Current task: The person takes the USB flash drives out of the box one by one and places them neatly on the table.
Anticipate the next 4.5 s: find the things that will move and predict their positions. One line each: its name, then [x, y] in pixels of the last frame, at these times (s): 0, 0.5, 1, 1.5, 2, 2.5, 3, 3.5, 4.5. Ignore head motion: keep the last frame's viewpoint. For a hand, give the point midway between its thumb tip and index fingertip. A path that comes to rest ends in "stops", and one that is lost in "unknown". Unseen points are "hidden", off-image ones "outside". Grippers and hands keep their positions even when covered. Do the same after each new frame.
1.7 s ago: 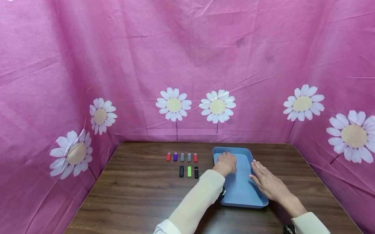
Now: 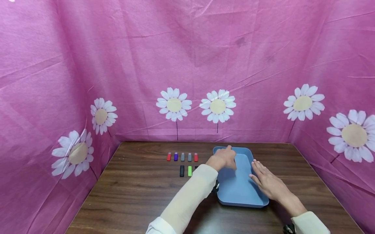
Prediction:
red USB flash drive: hidden [227, 158] [218, 155] [209, 151] [199, 151] [190, 152] [181, 156] [175, 165] [174, 170]
left hand: [238, 168] [233, 164] [224, 158] [214, 154] [204, 153] [194, 154] [186, 159] [179, 167] [179, 172]

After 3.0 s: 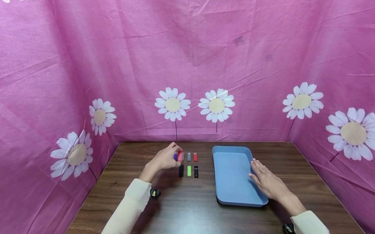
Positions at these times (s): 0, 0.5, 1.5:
red USB flash drive: [180, 156] [174, 165] [174, 170]
left hand: [185, 159] [178, 167] [178, 172]

